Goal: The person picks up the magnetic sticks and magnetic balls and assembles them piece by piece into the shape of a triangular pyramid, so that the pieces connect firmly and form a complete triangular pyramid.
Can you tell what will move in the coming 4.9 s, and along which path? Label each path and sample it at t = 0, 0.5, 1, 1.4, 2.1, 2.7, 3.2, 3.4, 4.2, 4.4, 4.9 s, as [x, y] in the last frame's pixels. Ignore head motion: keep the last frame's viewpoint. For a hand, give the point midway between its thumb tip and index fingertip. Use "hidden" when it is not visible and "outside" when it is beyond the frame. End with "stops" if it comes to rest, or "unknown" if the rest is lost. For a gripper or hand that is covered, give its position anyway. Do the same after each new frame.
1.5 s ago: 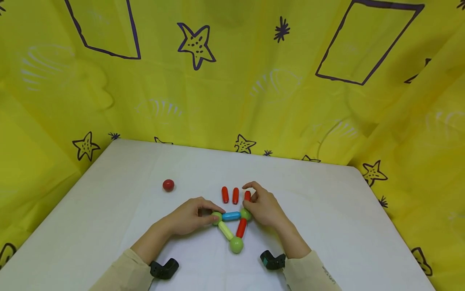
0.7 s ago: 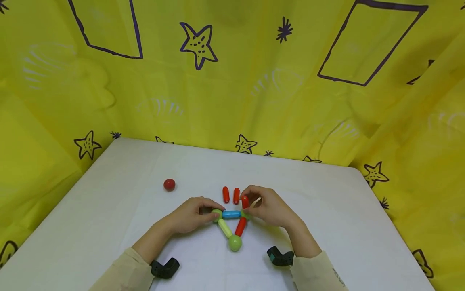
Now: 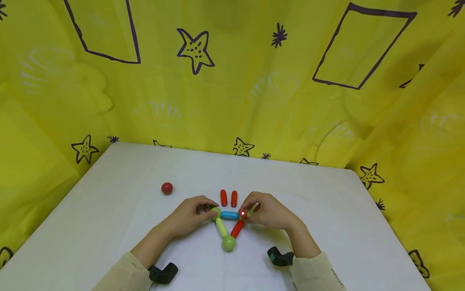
red magnetic stick: [224, 198] [224, 198] [224, 198] [224, 197] [219, 192] [221, 195] [223, 205] [224, 206] [225, 211] stops
left hand: [221, 212] [221, 213] [221, 202] [227, 193] [224, 194] [226, 196] [229, 207] [230, 209] [230, 216] stops

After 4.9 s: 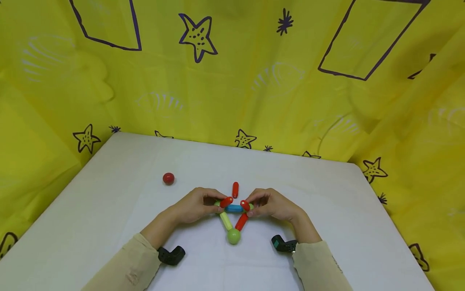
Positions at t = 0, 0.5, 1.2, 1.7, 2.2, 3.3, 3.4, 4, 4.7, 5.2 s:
red magnetic stick: [235, 190] [235, 190] [235, 190] [236, 190] [249, 187] [250, 185] [246, 190] [237, 213] stops
right hand: [249, 211] [247, 212] [250, 190] [241, 190] [251, 191] [249, 189] [246, 194] [237, 215] [238, 209] [250, 197]

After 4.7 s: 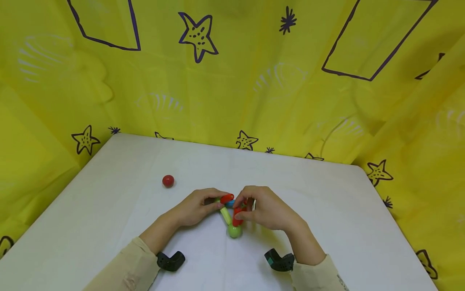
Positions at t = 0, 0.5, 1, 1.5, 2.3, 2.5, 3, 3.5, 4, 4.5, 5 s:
red magnetic ball: [168, 181] [168, 181] [168, 181] [168, 181] [168, 181] [168, 181] [169, 182] [170, 183] [179, 184] [196, 186] [213, 189]
left hand: [231, 202] [231, 202] [231, 202] [230, 202] [227, 196] [220, 190] [187, 180] [177, 186] [187, 186] [202, 188] [220, 191]
right hand: [239, 214] [251, 200] [249, 204] stops

